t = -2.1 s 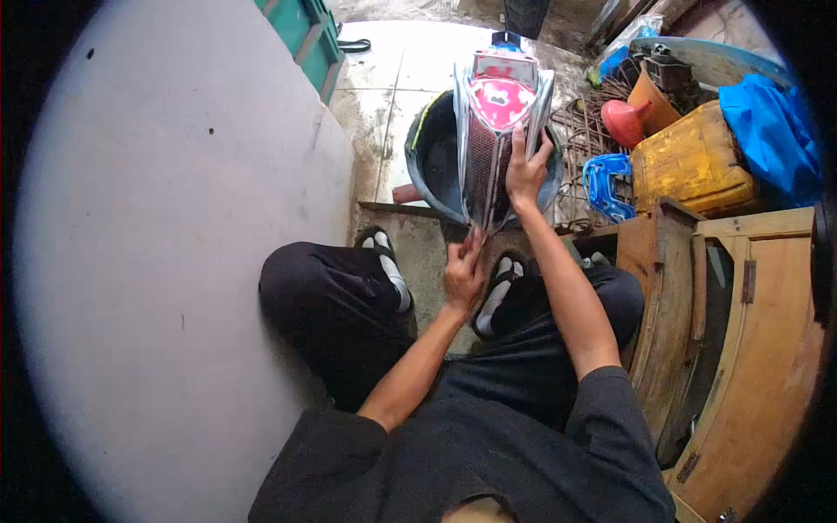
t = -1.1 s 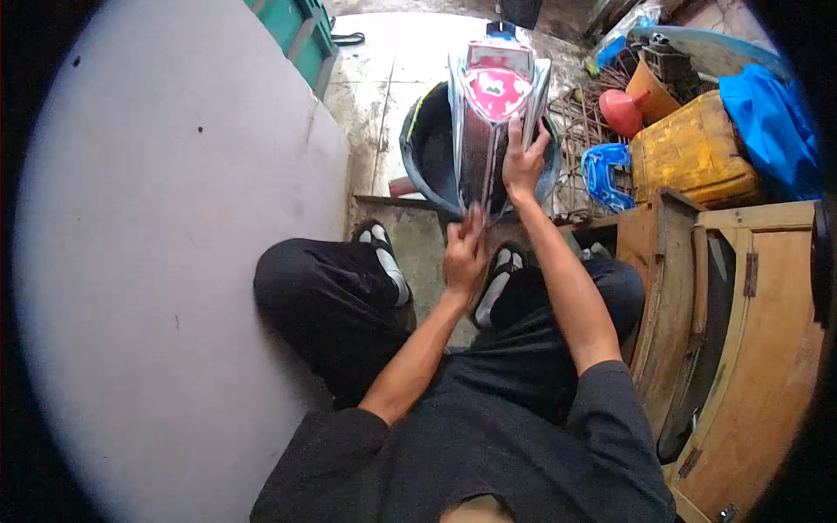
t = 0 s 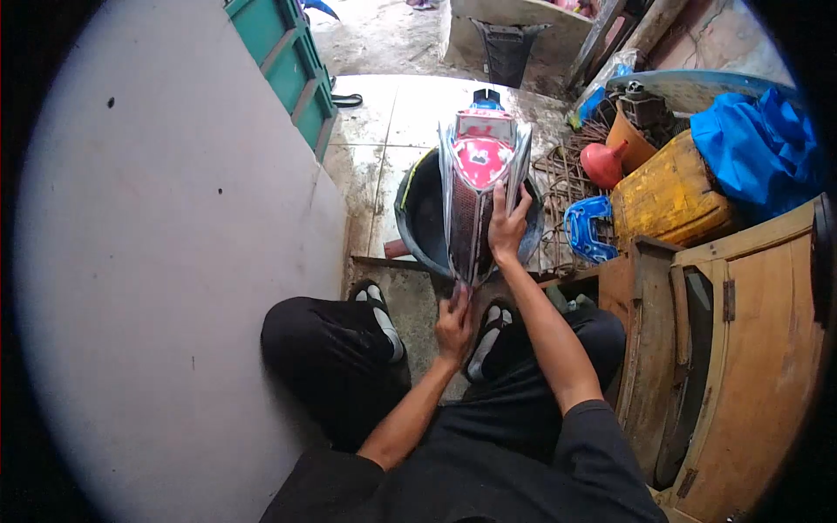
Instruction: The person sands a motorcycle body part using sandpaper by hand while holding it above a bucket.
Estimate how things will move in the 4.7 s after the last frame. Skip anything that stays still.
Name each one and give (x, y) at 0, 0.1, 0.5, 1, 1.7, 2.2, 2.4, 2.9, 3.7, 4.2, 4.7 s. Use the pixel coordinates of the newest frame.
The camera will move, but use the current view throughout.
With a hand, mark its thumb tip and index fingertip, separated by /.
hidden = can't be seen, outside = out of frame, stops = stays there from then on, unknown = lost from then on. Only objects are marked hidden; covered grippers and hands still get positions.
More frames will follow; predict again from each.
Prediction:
small grey piece of sandpaper: (462, 292) (461, 296) (459, 287) (457, 266) (457, 263) (458, 282) (457, 276) (458, 271) (457, 295) (458, 289) (444, 268)
left hand: (465, 306)/(463, 284) (468, 305)/(465, 283) (470, 301)/(465, 278) (469, 282)/(462, 258) (466, 279)/(461, 254) (467, 298)/(461, 276) (470, 292)/(462, 269) (471, 286)/(462, 262) (469, 306)/(463, 284) (467, 301)/(461, 279) (461, 279)/(449, 261)

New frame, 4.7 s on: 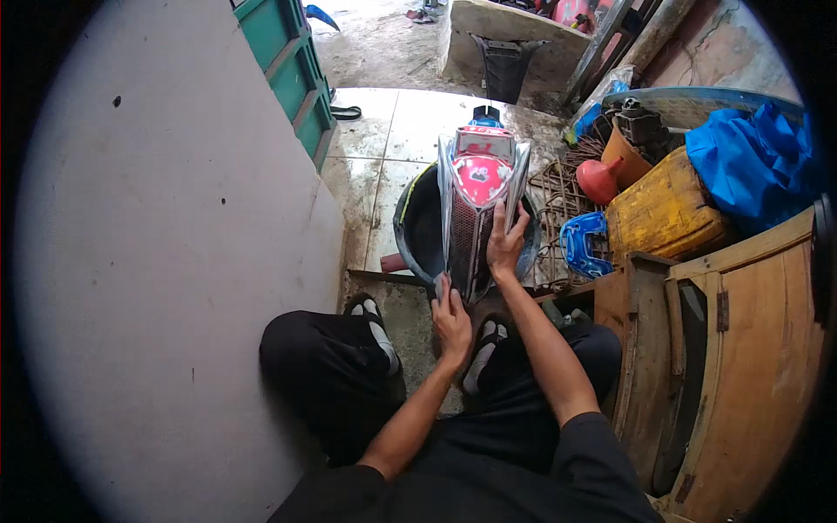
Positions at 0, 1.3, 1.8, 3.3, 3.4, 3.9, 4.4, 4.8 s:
small grey piece of sandpaper: (442, 284) (444, 291) hidden (444, 285) (455, 296) (450, 296) (453, 293) (448, 287)
right hand: (502, 206)/(521, 203) (505, 205)/(518, 202) (503, 204)/(518, 201) (514, 212)/(517, 209) (518, 213)/(518, 211) (456, 212)/(498, 179) (464, 209)/(501, 180) unknown

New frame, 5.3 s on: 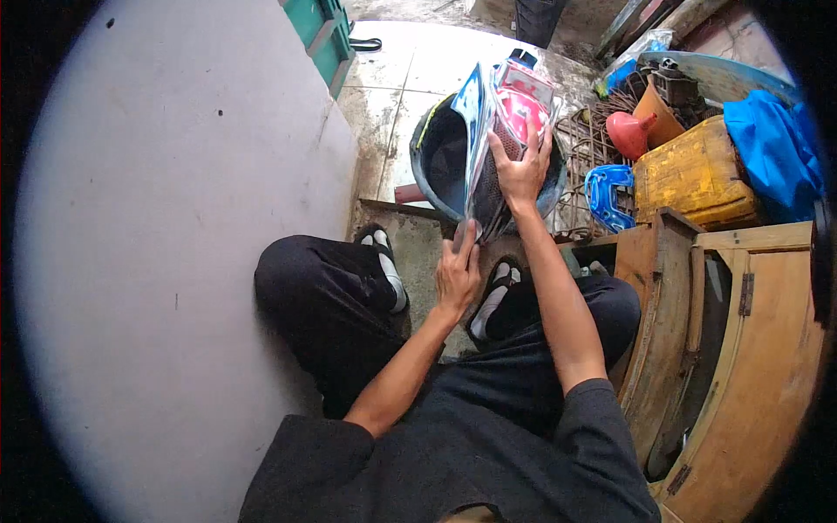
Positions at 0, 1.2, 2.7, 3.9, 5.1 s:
small grey piece of sandpaper: (464, 234) (467, 235) (464, 226) (474, 227) (462, 214)
left hand: (477, 247)/(473, 219) (478, 246)/(472, 217) (472, 238)/(468, 212) (490, 238)/(479, 211) (477, 213)/(465, 196)

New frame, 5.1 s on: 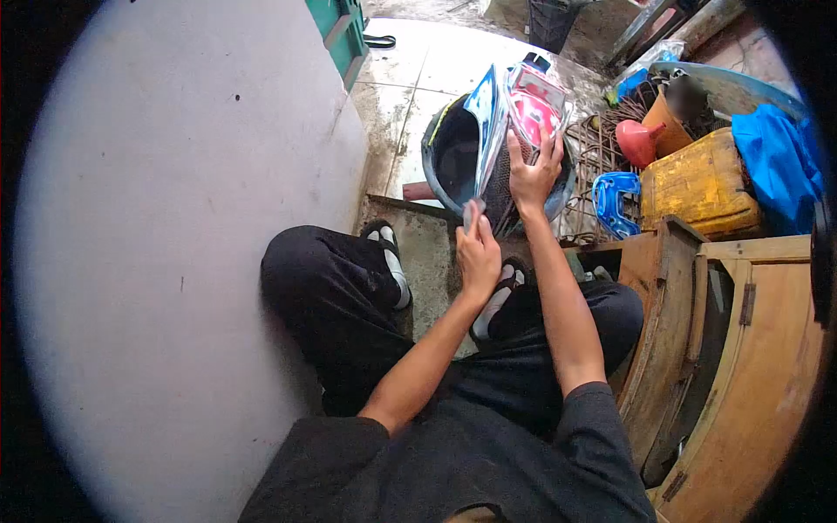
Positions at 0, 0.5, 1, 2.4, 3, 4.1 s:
small grey piece of sandpaper: (471, 213) (473, 215) (483, 229) (477, 218) (474, 186) (482, 198)
left hand: (486, 212)/(475, 195) (488, 223)/(479, 209) (496, 241)/(484, 215) (488, 231)/(481, 205) (485, 200)/(477, 175) (490, 213)/(484, 185)

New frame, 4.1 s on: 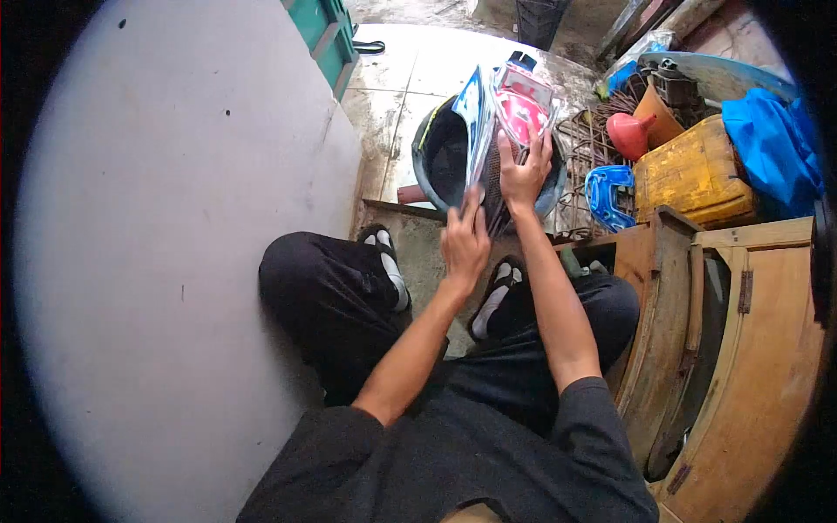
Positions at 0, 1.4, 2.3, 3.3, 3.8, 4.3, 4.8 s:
small grey piece of sandpaper: (472, 199) (463, 206) (469, 245) (471, 209) (472, 230) (473, 246) (469, 211)
left hand: (481, 212)/(473, 186) (475, 220)/(465, 196) (481, 252)/(475, 227) (479, 226)/(476, 199) (480, 246)/(477, 221) (478, 256)/(476, 231) (479, 228)/(474, 201)

